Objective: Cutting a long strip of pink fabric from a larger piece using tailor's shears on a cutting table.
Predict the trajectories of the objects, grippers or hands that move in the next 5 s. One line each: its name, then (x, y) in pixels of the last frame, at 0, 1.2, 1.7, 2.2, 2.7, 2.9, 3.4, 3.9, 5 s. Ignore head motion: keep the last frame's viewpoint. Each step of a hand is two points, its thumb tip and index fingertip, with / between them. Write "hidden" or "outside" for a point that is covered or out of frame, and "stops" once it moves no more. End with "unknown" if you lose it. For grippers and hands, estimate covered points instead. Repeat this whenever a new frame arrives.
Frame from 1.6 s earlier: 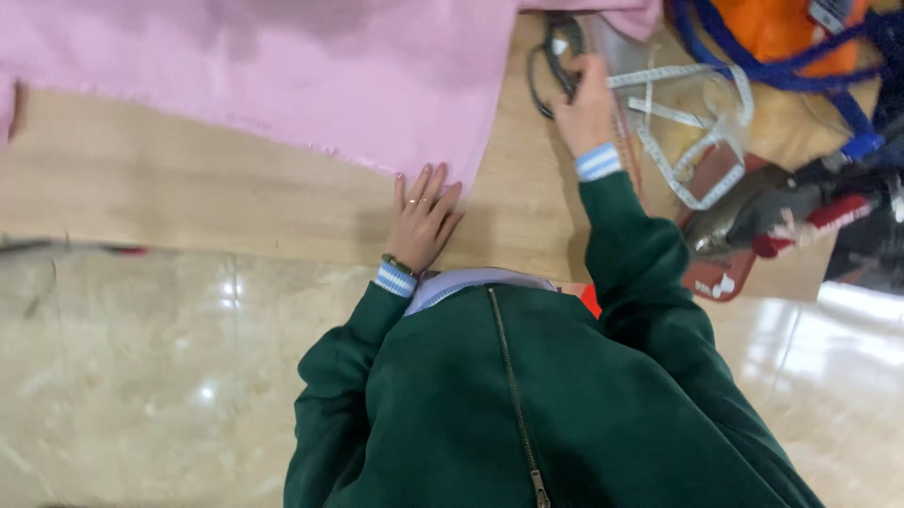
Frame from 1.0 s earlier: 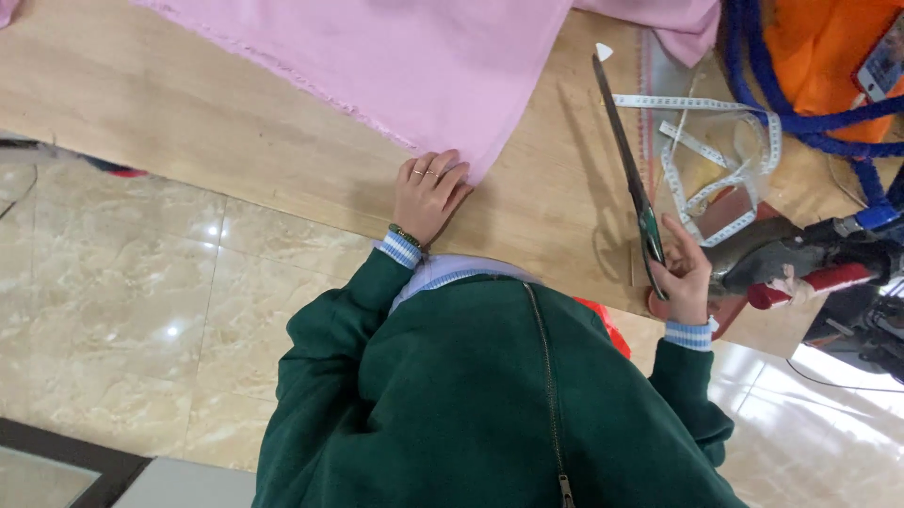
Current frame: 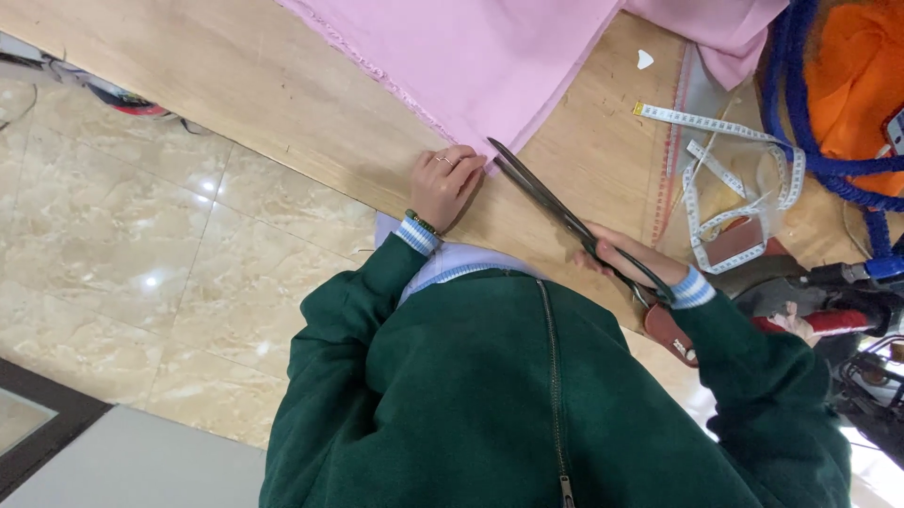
large black tailor's shears: (568, 219) (524, 170) (490, 149) (477, 133) (457, 111) (440, 95) (491, 114) (588, 227) (549, 208)
narrow frayed pink fabric strip: hidden hidden hidden hidden (448, 132) (447, 130) (390, 128) (287, 113) (287, 113)
left hand: (482, 166)/(483, 162) (485, 170)/(483, 170) (484, 171)/(484, 170) (485, 175)/(483, 175) (486, 176)/(483, 177) (485, 176)/(482, 177) (362, 143)/(362, 139) (476, 195)/(478, 179) (487, 176)/(483, 178)
right hand: (596, 237)/(562, 218) (543, 184)/(521, 167) (507, 165)/(490, 151) (497, 145)/(481, 143) (474, 121)/(464, 121) (455, 104)/(447, 106) (512, 124)/(492, 124) (620, 239)/(584, 238) (563, 218)/(541, 203)

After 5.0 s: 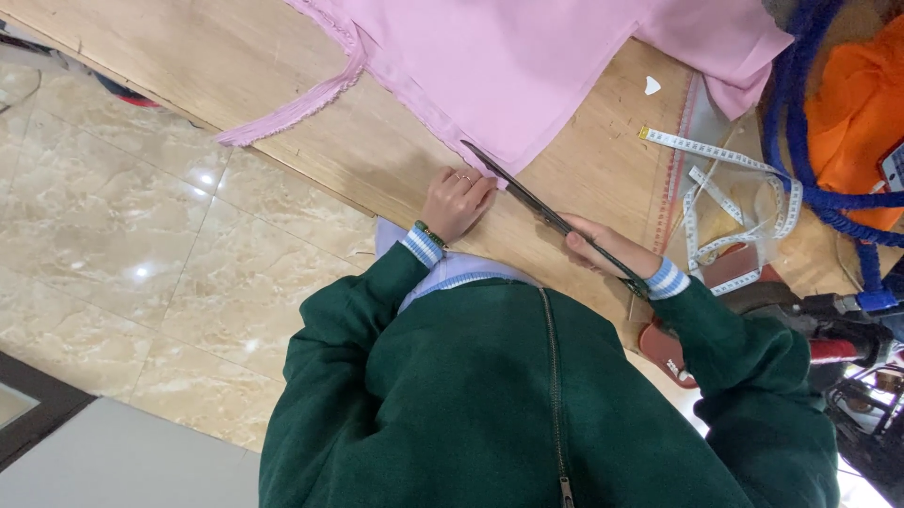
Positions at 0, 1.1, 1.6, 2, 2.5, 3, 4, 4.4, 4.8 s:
large black tailor's shears: (554, 219) (489, 155) (477, 140) (503, 157) (476, 139) (516, 120) (599, 208) (561, 226) (566, 241)
large pink fabric piece: (520, 62) (520, 62) (520, 62) (520, 62) (520, 62) (517, 41) (562, 77) (556, 88) (556, 88)
narrow frayed pink fabric strip: (299, 109) (299, 109) (299, 109) (299, 109) (299, 109) (299, 109) (451, 182) (471, 190) (474, 193)
left hand: (495, 184)/(491, 185) (492, 191)/(488, 195) (493, 190)/(488, 194) (497, 195)/(491, 197) (497, 195)/(492, 197) (499, 199)/(493, 202) (484, 196)/(480, 188) (491, 220)/(479, 221) (488, 220)/(478, 223)
right hand: (568, 230)/(546, 214) (505, 161)/(508, 185) (492, 148)/(493, 175) (520, 167)/(509, 178) (483, 149)/(487, 168) (509, 159)/(534, 138) (583, 240)/(598, 216) (587, 242)/(554, 248) (590, 249)/(559, 258)

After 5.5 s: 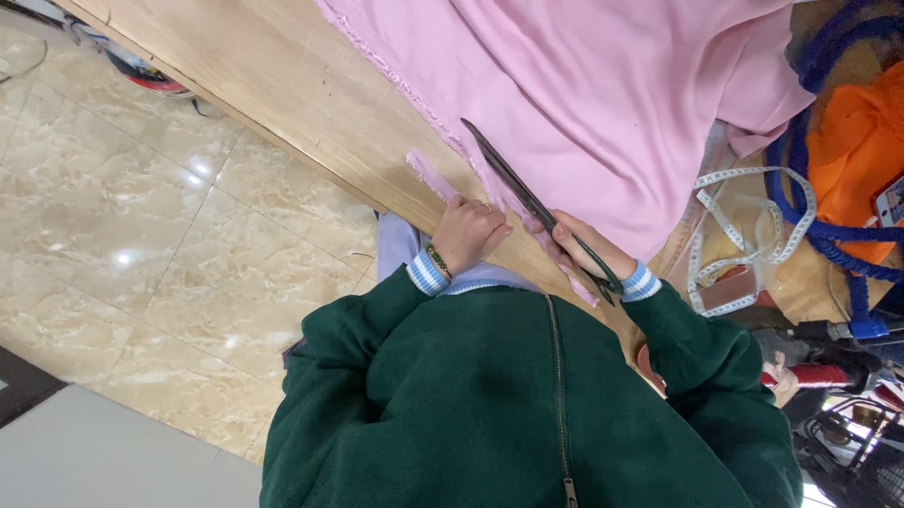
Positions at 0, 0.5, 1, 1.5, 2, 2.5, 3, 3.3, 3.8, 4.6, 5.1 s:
large black tailor's shears: (541, 213) (534, 200) (507, 167) (481, 138) (475, 127) (495, 140) (619, 156) (610, 170) (586, 136) (685, 355) (494, 112)
large pink fabric piece: (582, 102) (582, 102) (582, 102) (582, 102) (582, 102) (582, 102) (583, 93) (586, 98) (552, 67) outside outside
narrow frayed pink fabric strip: (492, 195) (487, 191) (482, 189) (480, 188) (481, 189) (484, 190) (509, 219) (547, 230) (505, 238) (600, 318) (476, 230)
left hand: (509, 230)/(496, 231) (508, 234)/(497, 235) (507, 237)/(496, 237) (506, 237)/(497, 237) (507, 238)/(497, 238) (506, 237)/(496, 239) (535, 272)/(527, 279) (572, 295)/(552, 289) (506, 201)/(512, 206) outside outside
right hand: (555, 219)/(529, 227) (551, 205)/(535, 228) (525, 175)/(517, 196) (500, 148)/(498, 175) (489, 139)/(489, 160) (505, 160)/(508, 162) (585, 198)/(624, 174) (590, 195)/(600, 189) (545, 173)/(559, 162) (678, 337)/(723, 316) (482, 148)/(497, 129)

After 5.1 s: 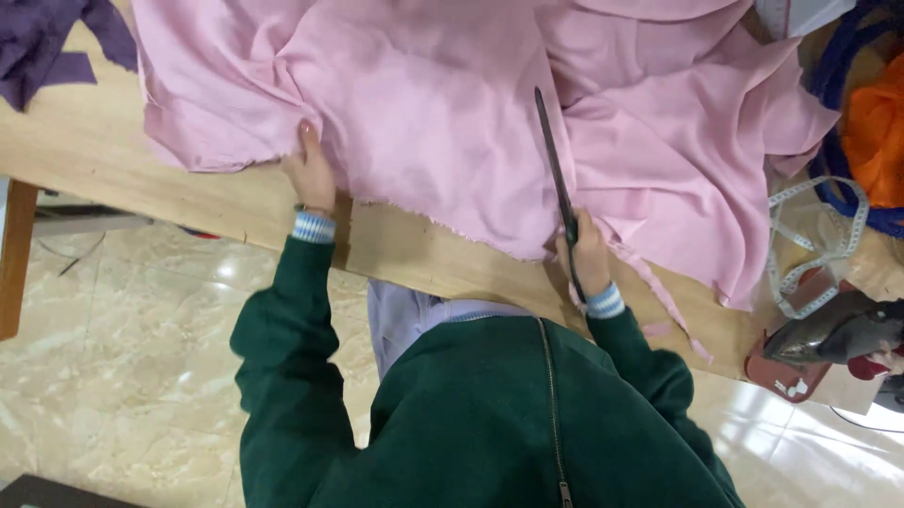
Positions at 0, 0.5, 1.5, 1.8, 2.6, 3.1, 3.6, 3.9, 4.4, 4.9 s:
large black tailor's shears: (564, 200) (661, 102) (615, 303) (628, 304) (599, 295) (580, 279) (552, 258) (532, 252) (521, 255) (501, 252)
large pink fabric piece: (480, 120) (545, 57) (481, 150) (596, 187) stops
narrow frayed pink fabric strip: (650, 277) (650, 277) (650, 277) (650, 277) (585, 305) (584, 306) (580, 301) (579, 297) (575, 296) (572, 293)
right hand: (561, 232)/(570, 214) (641, 127)/(655, 101) (612, 331)/(612, 312) (634, 334)/(620, 311) (626, 314)/(589, 290) (601, 288)/(577, 286) (570, 267)/(557, 269) (549, 268)/(539, 258) (532, 274)/(527, 262) (515, 261)/(521, 269)

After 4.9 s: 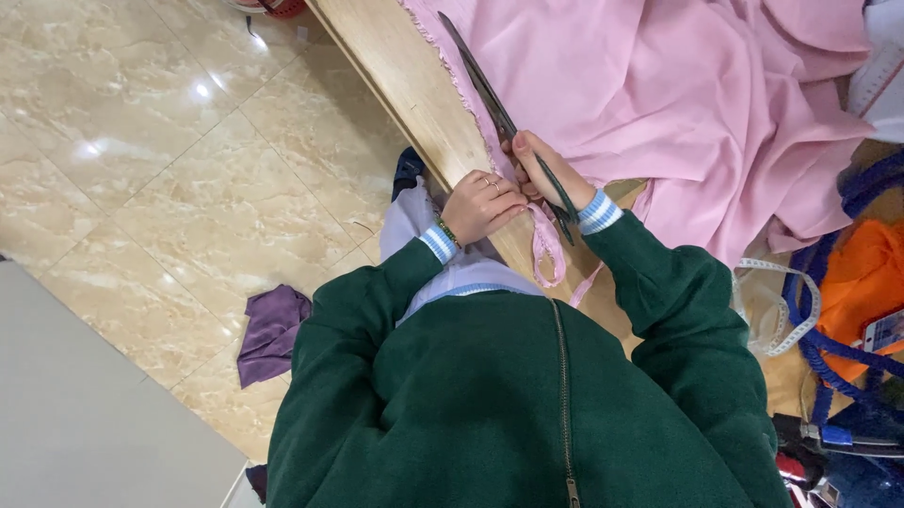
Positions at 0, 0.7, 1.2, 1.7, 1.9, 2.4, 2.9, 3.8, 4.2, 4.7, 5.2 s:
large black tailor's shears: (504, 124) (493, 88) (492, 81) (615, 189) (647, 243) (624, 270) (635, 274) (592, 228) (578, 209) (566, 173) (544, 140)
large pink fabric piece: (643, 107) (643, 107) (643, 107) (658, 109) (651, 113) (655, 125) stops
narrow frayed pink fabric strip: (538, 217) (532, 211) (533, 210) (535, 232) (548, 255) (551, 245) (552, 254) (548, 253) (548, 251) (546, 247) (544, 240)
left hand: (527, 206)/(524, 203) (526, 207)/(523, 205) (526, 205)/(522, 202) (546, 256)/(543, 252) (547, 262)/(544, 254) (535, 240)/(545, 214) (544, 246)/(557, 212) (539, 256)/(555, 231) stops
right hand: (513, 135)/(508, 163) (503, 94)/(502, 128) (493, 97)/(497, 111) (609, 224)/(609, 193) (643, 273)/(645, 241) (652, 294)/(621, 270) (663, 297)/(627, 279) (611, 245)/(580, 239) (596, 225)/(572, 220) (581, 184)/(567, 195) (559, 151)/(543, 151)

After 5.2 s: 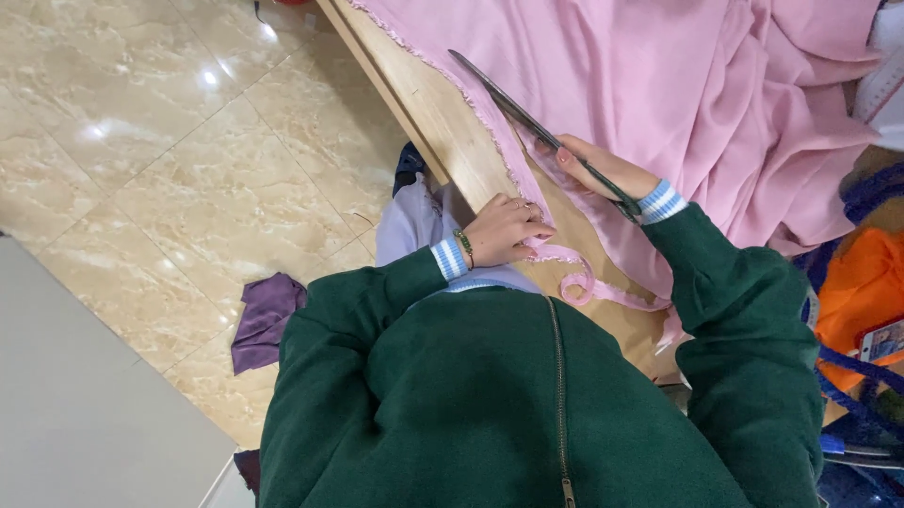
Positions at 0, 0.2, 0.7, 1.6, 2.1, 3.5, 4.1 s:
large black tailor's shears: (544, 135) (543, 131) (524, 107) (489, 80) (477, 87) (427, 45) (398, 8)
large pink fabric piece: (657, 120) (657, 120) (657, 120) outside outside outside outside
narrow frayed pink fabric strip: (541, 237) (541, 236) (537, 228) (480, 153) stops
left hand: (534, 258)/(552, 234) (534, 257)/(552, 235) (536, 261)/(550, 239) outside outside (376, 34)/(365, 1) (375, 41)/(366, 4)
right hand: (558, 147)/(543, 147) (552, 144)/(540, 148) (541, 112)/(535, 134) (502, 97)/(484, 92) (485, 107)/(478, 86) (421, 55)/(425, 54) (393, 15)/(403, 28)

